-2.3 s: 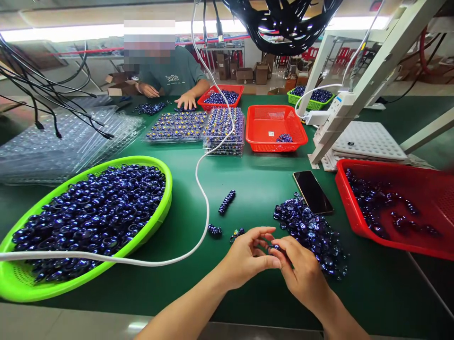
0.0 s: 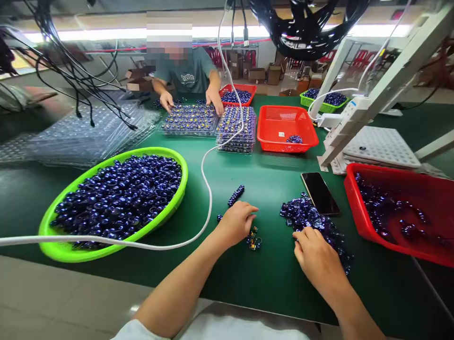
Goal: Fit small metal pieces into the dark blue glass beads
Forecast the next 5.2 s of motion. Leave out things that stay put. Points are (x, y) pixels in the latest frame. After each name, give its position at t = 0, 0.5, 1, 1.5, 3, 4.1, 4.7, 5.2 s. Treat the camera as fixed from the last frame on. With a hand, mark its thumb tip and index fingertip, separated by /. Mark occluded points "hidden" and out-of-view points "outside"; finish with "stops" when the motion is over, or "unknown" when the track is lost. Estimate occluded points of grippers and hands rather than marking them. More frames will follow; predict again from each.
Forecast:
dark blue bead with gold insert: hidden hidden (277, 232) (279, 241) hidden (283, 220) (285, 234) (285, 237)
small metal piece: hidden hidden hidden hidden (277, 251) (282, 244) (290, 237) hidden
left hand: (254, 215)/(261, 211) (255, 217)/(261, 213) (278, 235)/(280, 230) (279, 243)/(279, 236) (232, 226)/(235, 217) (284, 223)/(283, 217) (285, 238)/(290, 230) (285, 243)/(295, 233)
right hand: (297, 239)/(291, 238) (269, 244)/(266, 244) (284, 243)/(278, 230) (283, 248)/(273, 232) (284, 251)/(282, 255) (290, 246)/(285, 242) (295, 238)/(292, 240) (288, 238)/(289, 240)

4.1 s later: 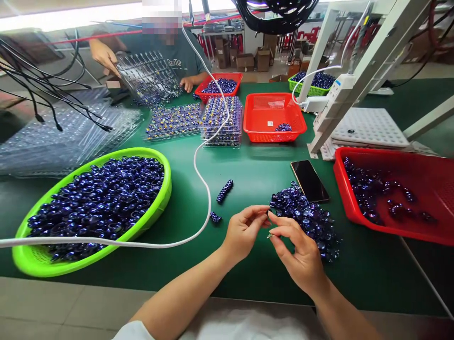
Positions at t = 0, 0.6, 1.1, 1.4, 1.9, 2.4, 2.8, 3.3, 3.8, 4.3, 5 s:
dark blue bead with gold insert: (269, 212) (271, 227) (272, 229) (272, 229) (271, 230) (269, 229) (264, 231) (272, 226) (266, 231) (271, 234) (270, 233)
small metal piece: (268, 237) (277, 229) hidden hidden hidden hidden hidden hidden hidden hidden hidden
left hand: (270, 216)/(269, 209) (271, 231)/(277, 222) (271, 236)/(281, 224) (272, 235)/(279, 224) (271, 234)/(281, 223) (271, 227)/(272, 223) (267, 229)/(268, 228) (275, 232)/(276, 223) (268, 229)/(269, 229) (272, 230)/(275, 224) (269, 231)/(276, 224)
right hand: (276, 238)/(271, 235) (282, 230)/(279, 232) (276, 231)/(277, 232) (277, 230)/(276, 234) (273, 228)/(277, 234) (276, 230)/(274, 227) (274, 236)/(267, 231) (277, 227)/(277, 231) (280, 244)/(264, 242) (281, 236)/(274, 231) (279, 232)/(273, 230)

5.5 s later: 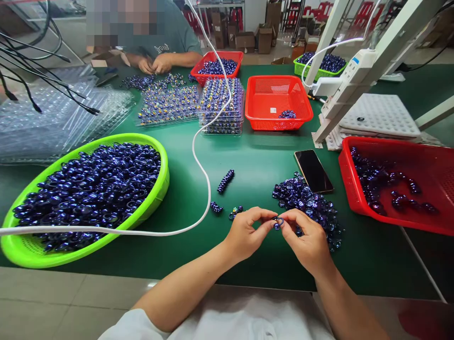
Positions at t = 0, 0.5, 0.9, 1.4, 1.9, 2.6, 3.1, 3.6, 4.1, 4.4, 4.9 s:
dark blue bead with gold insert: (277, 224) (279, 229) (268, 213) (266, 212) (267, 210) (265, 214) (268, 216) (276, 217) (278, 219) (281, 225) (279, 229)
dark blue bead cap: hidden hidden hidden (285, 211) (282, 220) (270, 210) (274, 215) hidden hidden hidden hidden
left hand: (276, 223)/(278, 218) (277, 224)/(280, 223) (270, 212)/(269, 209) (270, 210)/(268, 207) (269, 209)/(268, 207) (269, 213)/(269, 208) (270, 213)/(269, 207) (273, 217)/(275, 209) (273, 222)/(279, 213) (276, 229)/(285, 221) (275, 227)/(283, 223)
right hand: (282, 222)/(279, 223) (285, 223)/(281, 226) (285, 206)/(282, 207) (286, 215)/(284, 214) (288, 221)/(283, 218) (280, 218)/(273, 208) (278, 221)/(277, 216) (280, 219)/(278, 213) (280, 221)/(279, 216) (282, 223)/(281, 216) (280, 226)/(273, 217)

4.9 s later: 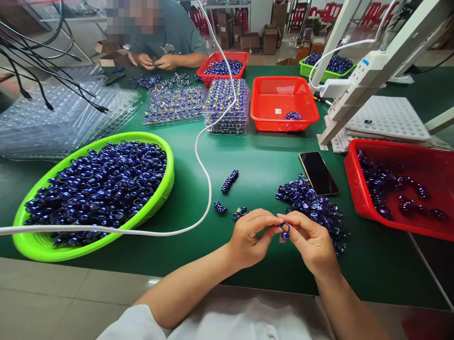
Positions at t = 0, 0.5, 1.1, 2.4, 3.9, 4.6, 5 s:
dark blue bead with gold insert: (284, 231) (282, 220) (283, 226) hidden hidden hidden hidden
left hand: (281, 229)/(288, 225) (282, 226)/(281, 219) (282, 225)/(280, 216) (143, 189)/(136, 178) (276, 240)/(274, 232) (269, 239)/(269, 234) (226, 213)/(230, 205)
right hand: (285, 228)/(278, 219) (287, 224)/(281, 216) (283, 229)/(277, 220) (283, 225)/(275, 216) (277, 238)/(274, 232) (277, 236)/(269, 235) (279, 234)/(276, 235)

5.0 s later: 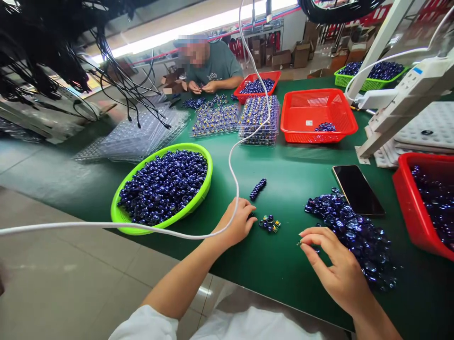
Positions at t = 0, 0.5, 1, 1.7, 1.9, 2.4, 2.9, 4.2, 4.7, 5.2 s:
dark blue bead with gold insert: (297, 241) (299, 234) (301, 228) (307, 237) (306, 238) (306, 237) (299, 233) (305, 238) (300, 231) (299, 230)
left hand: (254, 218)/(257, 211) (261, 211)/(265, 209) (307, 231)/(310, 222) (309, 246)/(315, 232) (310, 246)/(315, 234) (308, 236)/(315, 226) (303, 229)/(302, 226) (307, 235)/(310, 232) (303, 230)/(303, 230) (303, 227)/(302, 225)
right hand: (308, 247)/(305, 247) (307, 247)/(302, 247) (312, 245)/(307, 241) (312, 237)/(310, 239) (310, 237)/(310, 240) (312, 235)/(311, 236) (314, 237)/(310, 234) (309, 234)/(310, 237) (308, 249)/(290, 237) (305, 246)/(298, 239)

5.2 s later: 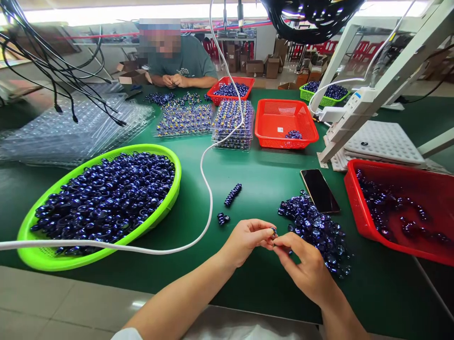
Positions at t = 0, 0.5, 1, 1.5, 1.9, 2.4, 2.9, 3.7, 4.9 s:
dark blue bead with gold insert: (274, 235) (277, 234) (275, 237) (281, 244) (279, 243) (283, 245) (284, 244) (275, 235) (277, 235)
left hand: (277, 232)/(276, 229) (275, 231)/(277, 229) (278, 234)/(279, 231) (280, 239)/(282, 232) (278, 242)/(283, 236) (281, 243)/(287, 239) (281, 244)/(286, 240) (275, 232)/(277, 229) (278, 235)/(278, 229)
right hand: (279, 250)/(273, 244) (280, 248)/(277, 234) (286, 253)/(279, 246) (289, 248)/(285, 243) (289, 247)/(285, 242) (291, 246)/(285, 241) (288, 244)/(285, 244) (290, 251)/(286, 253) (281, 241)/(282, 233)

